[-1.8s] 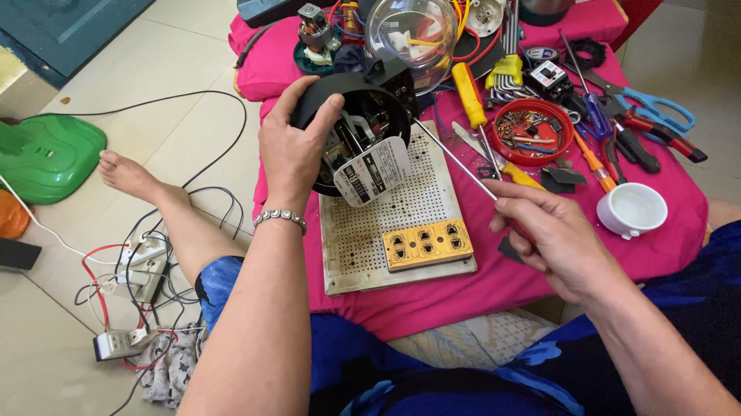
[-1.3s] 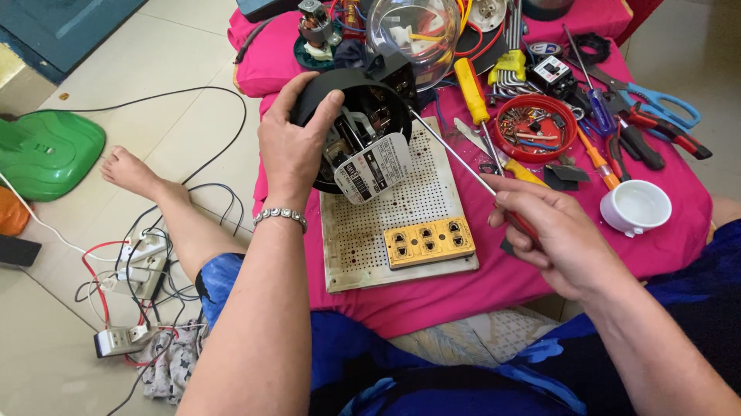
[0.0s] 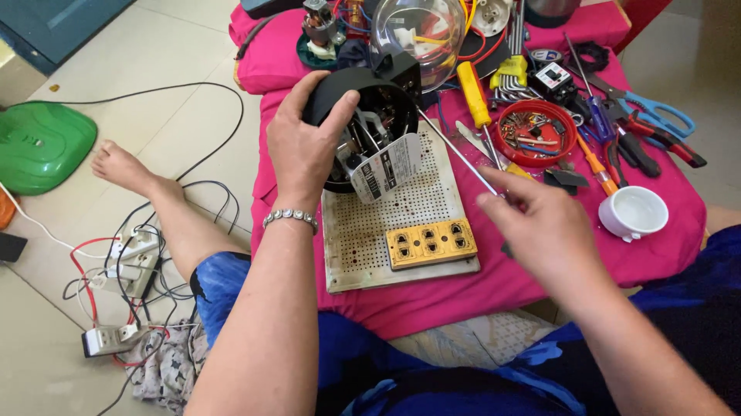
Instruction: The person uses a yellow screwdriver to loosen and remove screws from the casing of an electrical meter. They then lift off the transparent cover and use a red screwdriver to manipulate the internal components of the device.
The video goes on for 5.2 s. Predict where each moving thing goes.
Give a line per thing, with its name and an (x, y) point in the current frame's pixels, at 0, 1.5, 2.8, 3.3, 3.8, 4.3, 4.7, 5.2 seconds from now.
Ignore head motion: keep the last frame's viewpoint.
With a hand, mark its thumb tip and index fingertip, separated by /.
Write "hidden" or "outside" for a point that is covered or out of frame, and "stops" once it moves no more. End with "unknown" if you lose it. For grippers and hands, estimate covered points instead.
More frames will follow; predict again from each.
right hand: (487, 203)/(487, 172) (491, 214)/(487, 178) (499, 201)/(469, 180) (495, 212)/(478, 177) (501, 210)/(493, 185) (503, 210)/(496, 177) (503, 200)/(477, 184) (498, 208)/(486, 179)

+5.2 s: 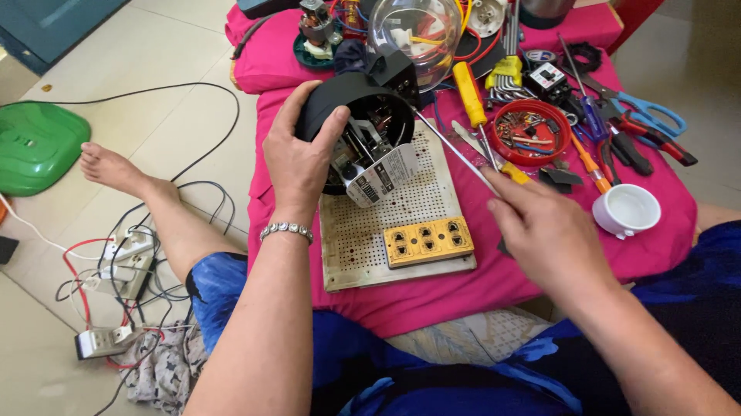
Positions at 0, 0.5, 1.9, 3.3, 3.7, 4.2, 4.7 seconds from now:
right hand: (493, 210)/(481, 182) (490, 214)/(486, 181) (496, 221)/(491, 185) (496, 220)/(487, 183) (501, 213)/(476, 191) (500, 213)/(478, 194) (500, 220)/(496, 196)

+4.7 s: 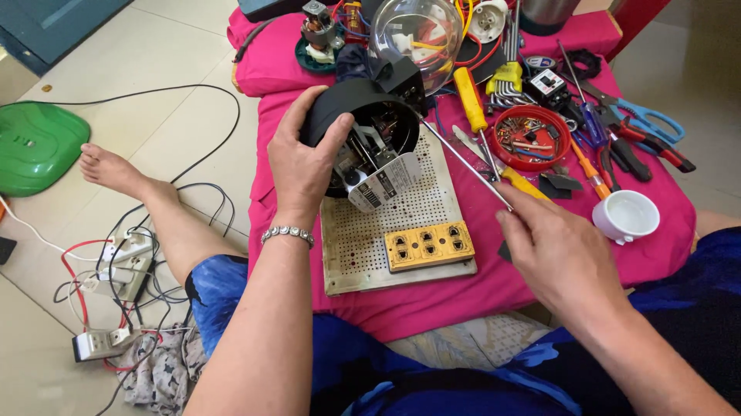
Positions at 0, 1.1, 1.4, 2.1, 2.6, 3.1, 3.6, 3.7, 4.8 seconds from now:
black electrical meter with white faceplate: (366, 135) (370, 132) (369, 134) (372, 136) (357, 129) (396, 129) (403, 130) (405, 127) (397, 125)
long red-handled screwdriver: (492, 190) (487, 194) (498, 186) (505, 184) (502, 192) (475, 212) stops
left hand: (348, 121)/(325, 93) (352, 118)/(328, 90) (351, 118)/(328, 91) (353, 116)/(334, 93) (286, 109)/(312, 122) (309, 117)/(346, 129) (315, 97)/(346, 125) (314, 97)/(345, 124) (291, 127)/(346, 131)
right hand: (503, 222)/(499, 198) (507, 216)/(488, 202) (513, 219)/(511, 187) (520, 217)/(522, 196) (514, 221)/(520, 202) (467, 112)/(438, 123) (486, 119)/(462, 153) (481, 118)/(463, 155) (451, 163)/(429, 126)

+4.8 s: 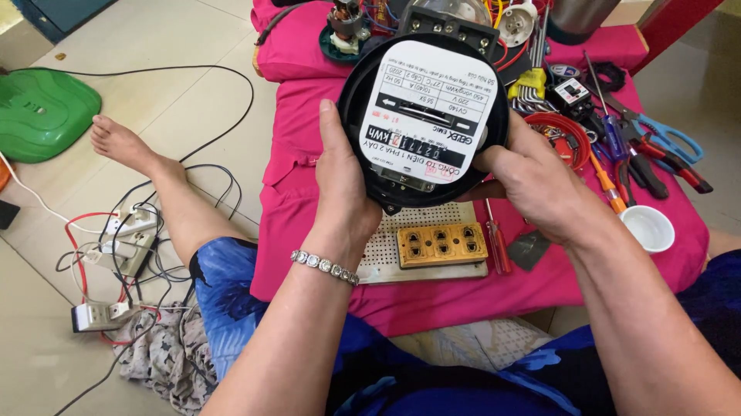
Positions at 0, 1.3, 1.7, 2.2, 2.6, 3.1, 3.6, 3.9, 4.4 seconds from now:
black electrical meter with white faceplate: (426, 116) (411, 158) (411, 158) (411, 160) (413, 155) (405, 150) (410, 151) (401, 153) (397, 157)
left hand: (322, 108)/(372, 118) (362, 143)/(358, 144) (359, 144)/(358, 145) (357, 145)/(356, 150) (365, 140)/(363, 151) (339, 120)/(356, 130) (351, 157)/(350, 183) (352, 141)/(347, 152) (350, 157)/(342, 169)
right hand: (479, 158)/(457, 120) (448, 182)/(448, 155) (454, 183)/(457, 152) (461, 184)/(462, 158) (452, 172)/(457, 164) (453, 173)/(452, 171) (493, 166)/(495, 175) (517, 189)/(520, 188) (439, 159)/(453, 175)

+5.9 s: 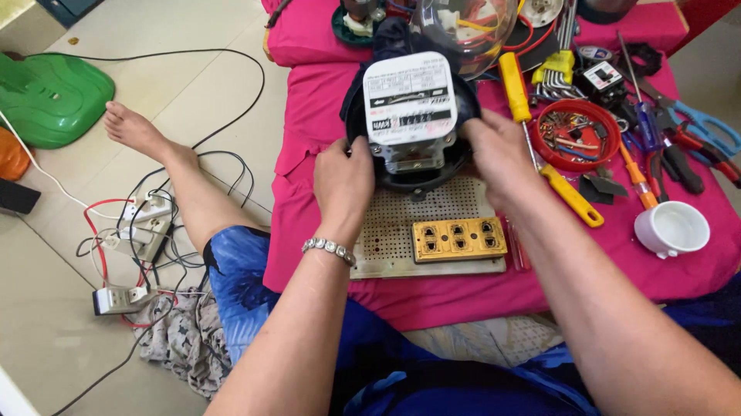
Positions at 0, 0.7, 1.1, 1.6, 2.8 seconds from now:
black electrical meter with white faceplate: (410, 121) (415, 153) stops
left hand: (363, 141)/(364, 152) (366, 119)/(374, 102) (368, 116)/(376, 105) (335, 61)/(337, 59) (358, 118)/(344, 130)
right hand: (458, 131)/(453, 112) (449, 131)/(437, 122) (446, 134)/(435, 123) (460, 126)/(445, 110) (487, 157)/(491, 170)

